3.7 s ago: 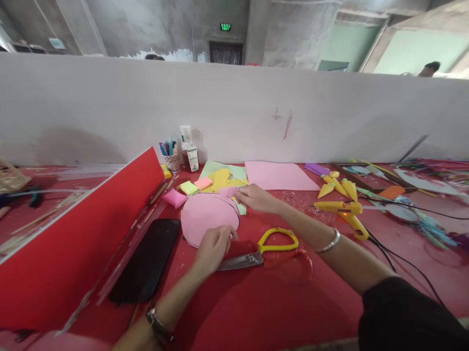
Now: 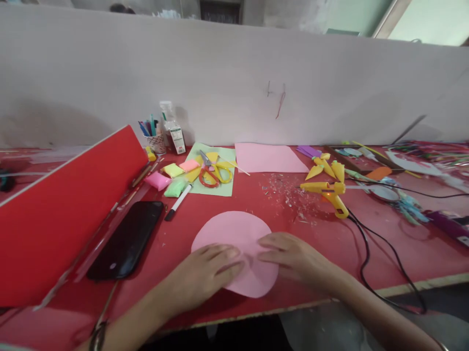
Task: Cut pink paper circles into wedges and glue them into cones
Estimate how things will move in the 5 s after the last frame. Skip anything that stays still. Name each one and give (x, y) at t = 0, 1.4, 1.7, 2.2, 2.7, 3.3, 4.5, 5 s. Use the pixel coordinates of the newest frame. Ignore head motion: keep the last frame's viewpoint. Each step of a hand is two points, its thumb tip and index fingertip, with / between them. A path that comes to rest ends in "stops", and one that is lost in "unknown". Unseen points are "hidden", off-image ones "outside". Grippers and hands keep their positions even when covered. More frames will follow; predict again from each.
pink paper cutout with marker outline: (237, 250) (243, 232) (241, 232) (241, 232) (242, 231) (241, 234) (239, 239) (235, 213)
left hand: (228, 267)/(246, 262) (215, 234)/(219, 224) (211, 234)/(217, 229) (199, 238)/(214, 230) (247, 270)/(254, 243) (231, 304)/(239, 254) (194, 302)/(204, 264) (192, 221)/(193, 205)
right hand: (270, 260)/(257, 257) (265, 226)/(272, 235) (265, 223)/(269, 231) (267, 223)/(269, 231) (267, 224)/(266, 229) (268, 225)/(268, 232) (271, 260)/(261, 232) (267, 228)/(256, 216)

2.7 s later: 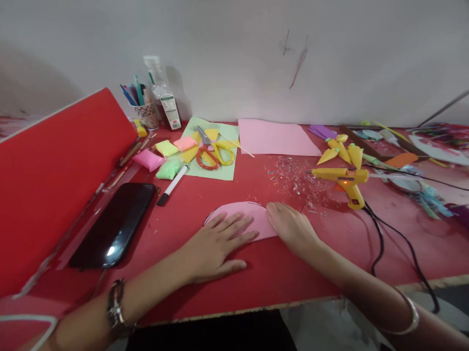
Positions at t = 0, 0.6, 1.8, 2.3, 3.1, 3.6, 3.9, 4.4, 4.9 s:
pink paper cutout with marker outline: (243, 220) (242, 224) (240, 228) (237, 199) (244, 191) (248, 238) (241, 238) (227, 242) (228, 241)
left hand: (247, 263)/(256, 233) (229, 300)/(240, 245) (188, 295)/(201, 255) (186, 212)/(188, 191) (219, 219)/(216, 242) (220, 214)/(221, 206) (222, 220)/(215, 230) (212, 224)/(203, 234) (214, 220)/(208, 227)
right hand: (271, 213)/(270, 218) (273, 215)/(272, 222) (274, 252)/(265, 222) (272, 219)/(260, 204) (252, 218)/(251, 229) (254, 218)/(267, 230) (237, 218)/(241, 224) (263, 215)/(268, 217) (246, 220)/(251, 223)

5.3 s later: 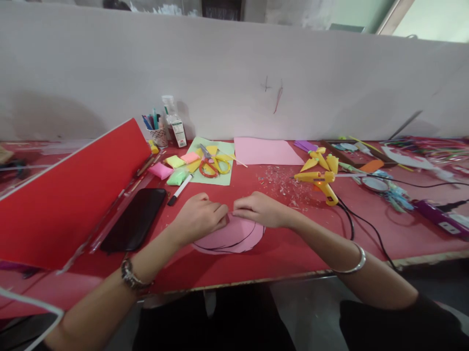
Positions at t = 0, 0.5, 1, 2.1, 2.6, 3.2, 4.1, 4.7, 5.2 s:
pink paper cutout with marker outline: (231, 234) (245, 230) (240, 238) (225, 233) (221, 229) (224, 215) (236, 233) (235, 239) (236, 238)
left hand: (225, 208)/(217, 219) (188, 194)/(191, 200) (223, 218)/(217, 226) (214, 213)/(213, 214) (207, 229)/(215, 203) (212, 207)/(216, 184) (215, 204)/(219, 201) (216, 206)/(221, 205) (216, 211)/(222, 206)
right hand: (232, 214)/(244, 219) (257, 210)/(269, 218) (233, 218)/(236, 222) (233, 256)/(223, 224) (222, 256)/(218, 217) (229, 205)/(235, 213) (244, 200)/(253, 206) (247, 208)/(249, 218) (251, 209)/(253, 220)

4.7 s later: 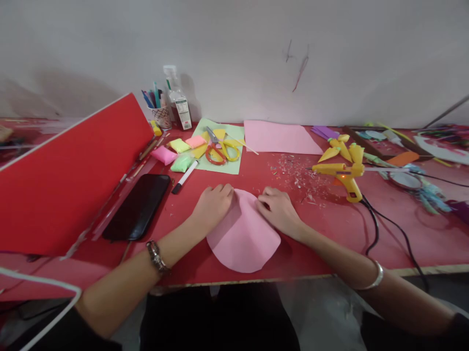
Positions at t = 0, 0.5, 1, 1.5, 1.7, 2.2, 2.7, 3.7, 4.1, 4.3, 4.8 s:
pink paper cutout with marker outline: (243, 233) (245, 232) (249, 233) (251, 232) (252, 232) (260, 229) (282, 229) (237, 211) (234, 187) (234, 192) (238, 195)
pink paper semicircle: hidden hidden hidden hidden hidden hidden (238, 234) (205, 182) stops
left hand: (224, 197)/(228, 196) (224, 203)/(230, 198) (233, 212)/(236, 199) (243, 235)/(245, 211) (244, 235)/(246, 210) (243, 231)/(244, 209) (241, 230)/(239, 208) (218, 170)/(233, 173) (226, 189)/(228, 185) (228, 194)/(230, 193) (233, 194)/(228, 199)
right hand: (257, 201)/(259, 212) (261, 202)/(264, 214) (267, 208)/(277, 219) (268, 219)/(274, 230) (270, 225)/(284, 240) (275, 230)/(279, 238) (293, 234)/(297, 248) (253, 193)/(245, 194) (250, 187)/(257, 195) (251, 189)/(258, 196) (249, 189)/(250, 181)

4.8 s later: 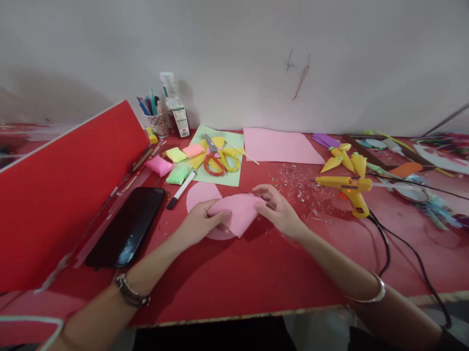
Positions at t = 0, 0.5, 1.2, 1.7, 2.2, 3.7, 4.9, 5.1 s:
pink paper cutout with marker outline: (239, 213) (242, 210) (240, 216) (238, 211) (238, 215) (236, 253) (249, 246) (256, 249)
left hand: (234, 213)/(228, 217) (239, 223)/(237, 215) (243, 228)/(224, 246) (239, 224)/(221, 242) (242, 228)/(232, 249) (236, 224)/(231, 233) (237, 221)/(224, 239) (244, 225)/(234, 245)
right hand: (252, 207)/(252, 196) (243, 214)/(238, 212) (238, 218)/(243, 225) (239, 216)/(249, 233) (240, 219)/(253, 242) (238, 227)/(249, 236) (246, 220)/(247, 227) (248, 225)/(250, 232)

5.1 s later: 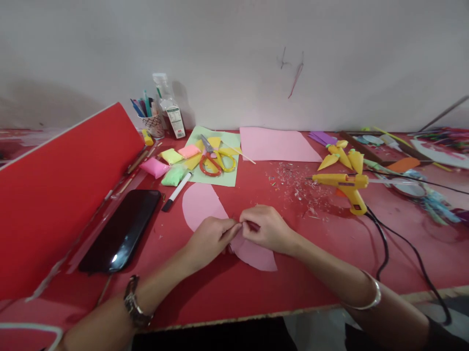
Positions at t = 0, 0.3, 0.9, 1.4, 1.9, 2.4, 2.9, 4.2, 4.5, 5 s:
pink paper cutout with marker outline: (252, 250) (242, 235) (237, 245) (245, 229) (247, 223) (246, 219) (243, 216) (235, 211) (240, 222) (239, 217)
left hand: (239, 225)/(229, 245) (231, 216)/(217, 236) (232, 219)/(232, 224) (211, 218)/(213, 227) (239, 236)/(238, 199) (240, 234)/(236, 199) (237, 237)/(231, 193) (241, 239)/(236, 197) (245, 238)/(241, 214) (247, 241)/(243, 214)
right hand: (244, 225)/(246, 232) (256, 215)/(258, 220) (237, 222)/(246, 232) (246, 207)/(255, 219) (246, 202)/(244, 212) (254, 193)/(243, 206) (261, 195)/(239, 206) (243, 210)/(242, 212) (246, 203)/(250, 215) (235, 230)/(232, 203)

